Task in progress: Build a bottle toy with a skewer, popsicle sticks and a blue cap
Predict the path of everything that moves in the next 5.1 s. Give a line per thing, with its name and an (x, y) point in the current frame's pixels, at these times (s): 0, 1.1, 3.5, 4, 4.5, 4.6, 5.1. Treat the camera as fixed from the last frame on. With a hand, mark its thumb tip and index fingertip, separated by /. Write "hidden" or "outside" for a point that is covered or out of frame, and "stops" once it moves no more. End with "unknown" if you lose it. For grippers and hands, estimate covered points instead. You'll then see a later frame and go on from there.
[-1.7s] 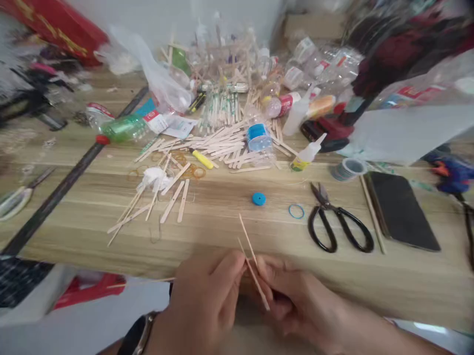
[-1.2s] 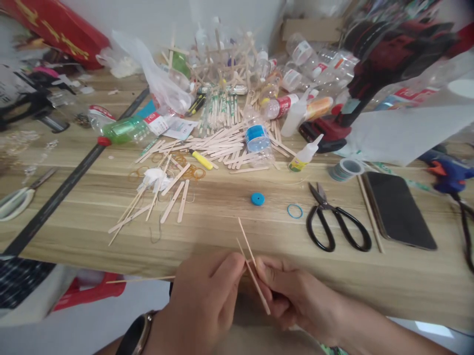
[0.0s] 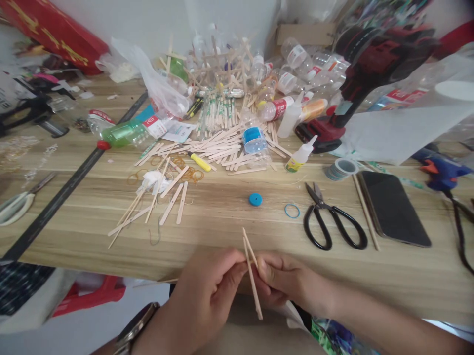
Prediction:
wooden skewer with crossed popsicle sticks: (250, 265) (234, 230) (234, 230) (234, 240) (274, 197) (265, 195) (246, 247)
left hand: (244, 263)/(249, 282) (234, 231)/(229, 244) (232, 230)/(234, 240) unknown
right hand: (257, 267)/(268, 293) (243, 230)/(251, 243) (247, 229)/(241, 233) (230, 225)/(228, 249) (289, 221)/(280, 215) (292, 223)/(280, 211) (304, 275)/(294, 277)

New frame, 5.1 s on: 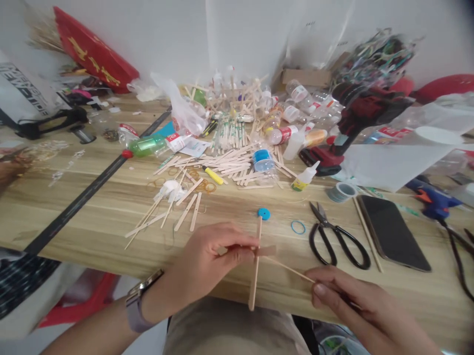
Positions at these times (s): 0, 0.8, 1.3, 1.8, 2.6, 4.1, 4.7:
wooden skewer with crossed popsicle sticks: (259, 255) (273, 281) (274, 279) (281, 276) (295, 286) (307, 287) (315, 295)
left hand: (255, 252)/(266, 250) (268, 278)/(275, 292) (269, 277)/(276, 292) (278, 279)/(282, 301) (281, 284)/(284, 293) (295, 289)/(294, 297) (317, 292)/(304, 306)
right hand: (312, 287)/(303, 289) (293, 290)/(275, 296) (296, 283)/(280, 291) (303, 288)/(283, 288) (307, 297)/(296, 302) (325, 303)/(305, 301) unknown

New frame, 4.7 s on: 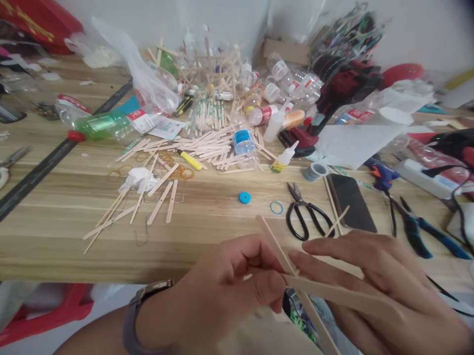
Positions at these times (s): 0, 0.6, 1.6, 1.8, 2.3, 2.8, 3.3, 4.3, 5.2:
wooden skewer with crossed popsicle sticks: (295, 280) (301, 260) (271, 268) (275, 264) (270, 246) (267, 235) (257, 244) (244, 229) (248, 235)
left hand: (297, 279)/(284, 290) (285, 257)/(290, 275) (250, 257)/(269, 267) (254, 259)/(265, 262) (222, 233)/(237, 224) (230, 236)/(240, 234) (264, 244)/(266, 253) (246, 231)/(250, 223) (254, 238)/(253, 241)

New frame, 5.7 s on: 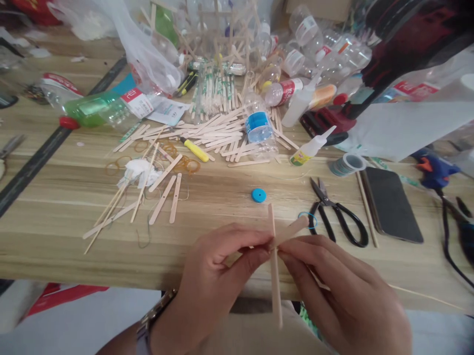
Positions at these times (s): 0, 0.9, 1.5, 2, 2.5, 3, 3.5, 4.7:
wooden skewer with crossed popsicle sticks: (274, 247) (283, 267) (279, 267) (280, 278) (285, 277) (298, 275) (300, 271) (295, 259)
left hand: (267, 249)/(279, 241) (282, 269)/(285, 295) (281, 266)/(267, 255) (296, 281)/(261, 272) (306, 285)/(266, 266) (331, 286)/(293, 285) (317, 280)/(292, 279) (313, 258)/(300, 266)
right hand: (291, 257)/(275, 254) (304, 272)/(283, 284) (299, 268)/(279, 281) (300, 273)/(277, 290) (308, 273)/(286, 292) (315, 273)/(293, 294) (318, 259)/(317, 283) (302, 277)/(288, 259)

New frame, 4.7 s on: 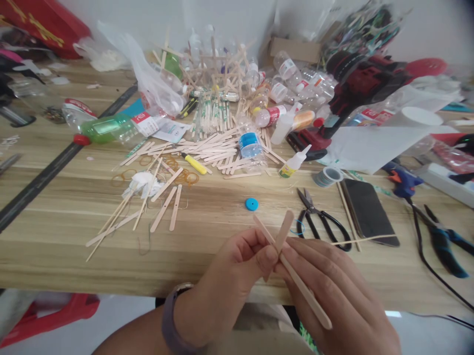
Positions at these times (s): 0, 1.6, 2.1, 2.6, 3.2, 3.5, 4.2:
wooden skewer with crossed popsicle sticks: (278, 251) (267, 234) (261, 227) (267, 213) (279, 219) (275, 219) (280, 226)
left hand: (288, 245)/(283, 258) (276, 234)/(262, 242) (269, 223)/(259, 234) (271, 207)/(267, 217) (283, 222)/(283, 221) (279, 216)/(277, 220) (285, 220)/(277, 231)

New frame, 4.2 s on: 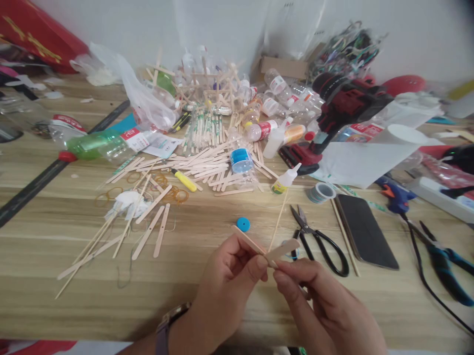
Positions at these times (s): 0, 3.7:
wooden skewer with crossed popsicle sticks: (268, 257) (273, 288)
left hand: (272, 254)/(265, 263) (266, 276)/(266, 286)
right hand: (277, 271)/(270, 271) (281, 310)/(280, 312)

